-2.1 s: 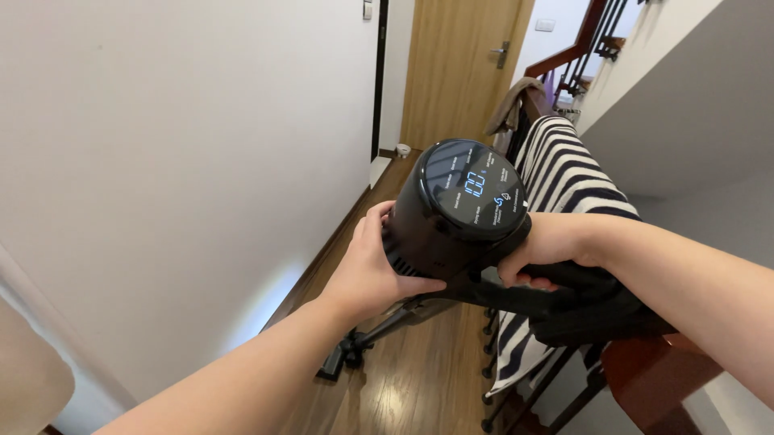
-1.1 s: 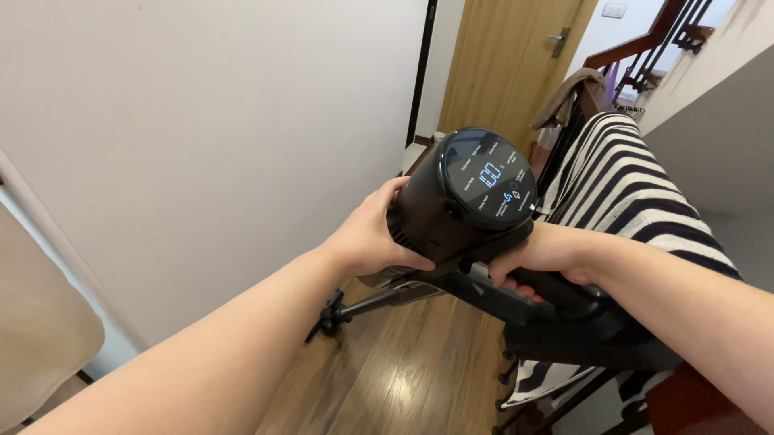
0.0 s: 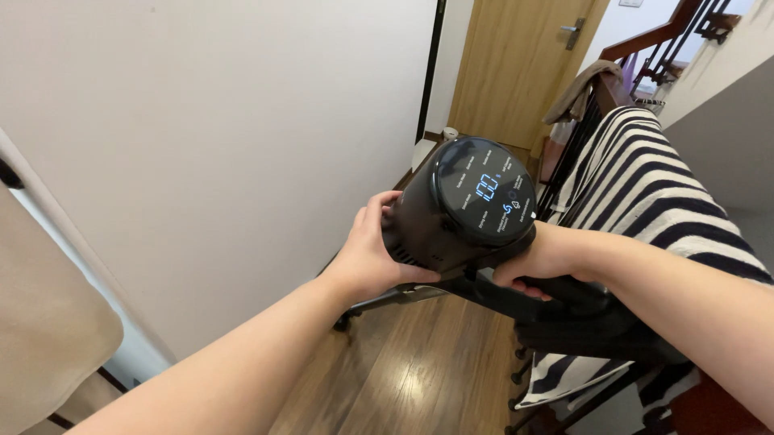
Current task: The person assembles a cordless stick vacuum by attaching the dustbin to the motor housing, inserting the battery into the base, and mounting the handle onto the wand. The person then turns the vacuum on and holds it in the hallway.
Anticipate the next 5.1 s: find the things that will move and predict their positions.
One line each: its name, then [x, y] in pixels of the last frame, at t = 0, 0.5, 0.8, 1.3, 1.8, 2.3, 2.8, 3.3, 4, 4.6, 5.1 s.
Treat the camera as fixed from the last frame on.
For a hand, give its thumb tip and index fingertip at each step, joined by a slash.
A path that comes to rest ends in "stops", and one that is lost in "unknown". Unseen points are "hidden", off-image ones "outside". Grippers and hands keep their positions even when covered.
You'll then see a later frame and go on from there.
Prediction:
black cordless stick vacuum: [466, 248] [510, 278] [549, 312] [563, 384] outside [480, 377] [468, 287] [460, 258] [468, 253] [490, 288] [513, 315]
left hand: [434, 280]/[400, 192] [475, 318]/[432, 212] [506, 352]/[468, 233] [496, 419]/[467, 272] outside/[405, 312] [418, 401]/[409, 269] [428, 309]/[406, 220] [432, 288]/[397, 210] [443, 282]/[404, 207] [462, 326]/[420, 238] [478, 359]/[429, 262]
right hand: [506, 284]/[514, 285] [562, 324]/[571, 323] [597, 374]/[615, 377] outside outside outside [491, 341]/[503, 346] [490, 298]/[497, 298] [498, 290]/[507, 293] [534, 330]/[546, 336] [566, 360]/[573, 363]

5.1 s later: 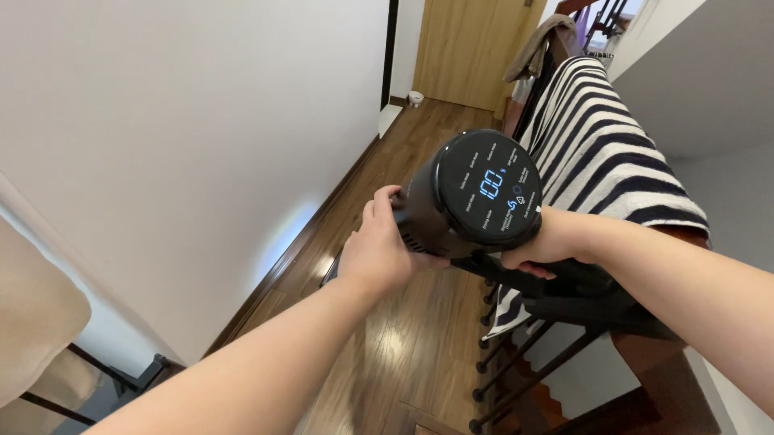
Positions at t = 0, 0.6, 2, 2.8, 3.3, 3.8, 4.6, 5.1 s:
black cordless stick vacuum: [472, 231] [456, 190] [452, 188] [461, 222] [459, 293] [453, 342] [462, 252] [492, 183]
left hand: [443, 269]/[395, 191] [441, 224]/[380, 164] [425, 217]/[384, 153] [430, 259]/[382, 181] [405, 331]/[379, 218] [379, 352]/[408, 230] [406, 262]/[421, 173] [444, 196]/[448, 127]
right hand: [517, 266]/[523, 265] [499, 216]/[502, 210] [483, 224]/[490, 222] [505, 263]/[515, 262] [501, 367]/[513, 375] [433, 409]/[446, 417] [425, 298]/[439, 308] [467, 225]/[475, 230]

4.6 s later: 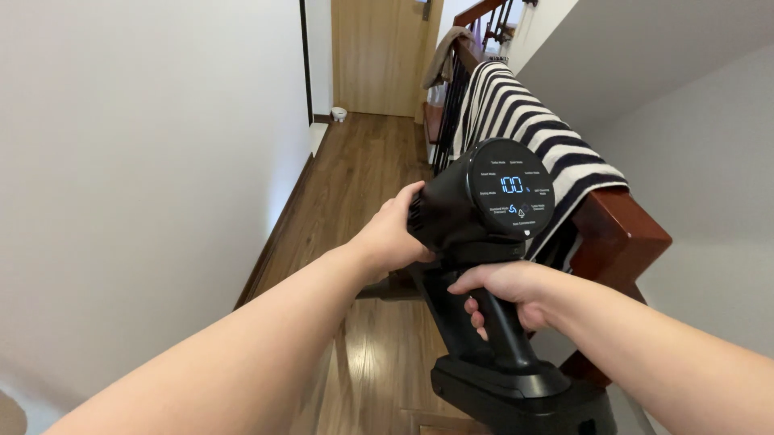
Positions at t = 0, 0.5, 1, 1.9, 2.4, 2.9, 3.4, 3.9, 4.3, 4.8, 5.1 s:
black cordless stick vacuum: [476, 242] [473, 180] [466, 161] [457, 145] [441, 128] [431, 118] [422, 106] [412, 96] [412, 91] [406, 93] [403, 95]
left hand: [432, 261]/[423, 182] [436, 199]/[425, 139] [439, 176]/[421, 128] [435, 159]/[415, 118] [420, 143]/[399, 104] [411, 131]/[393, 90] [403, 123]/[383, 84] [395, 110]/[373, 75] [399, 106]/[373, 74] [395, 108]/[369, 75] [391, 109]/[365, 77]
right hand: [452, 290]/[466, 296] [460, 220]/[468, 224] [469, 194]/[475, 196] [470, 174]/[478, 172] [456, 154]/[463, 151] [451, 141]/[453, 139] [438, 126]/[444, 125] [427, 109]/[432, 112] [428, 103]/[432, 105] [420, 105]/[425, 107] [417, 107]/[423, 109]

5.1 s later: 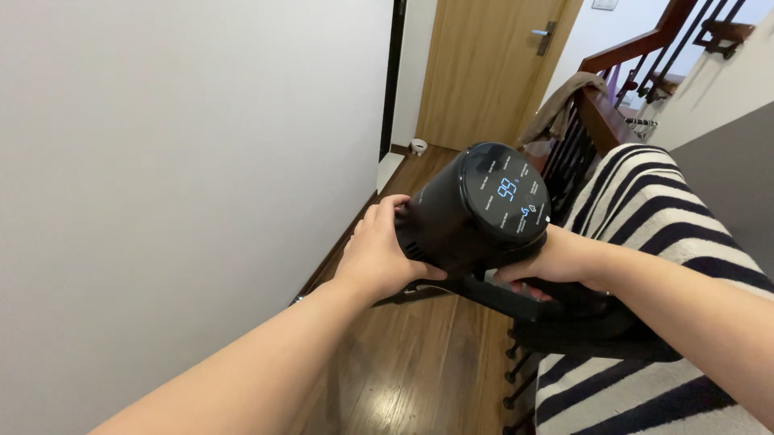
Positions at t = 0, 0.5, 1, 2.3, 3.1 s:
black cordless stick vacuum: [472, 250] [473, 253] [466, 276] outside outside
left hand: [439, 280]/[404, 200] [441, 283]/[406, 202] [428, 309]/[395, 220] outside/[462, 338] outside
right hand: [497, 279]/[508, 285] [500, 283]/[515, 290] [496, 311]/[513, 317] outside outside

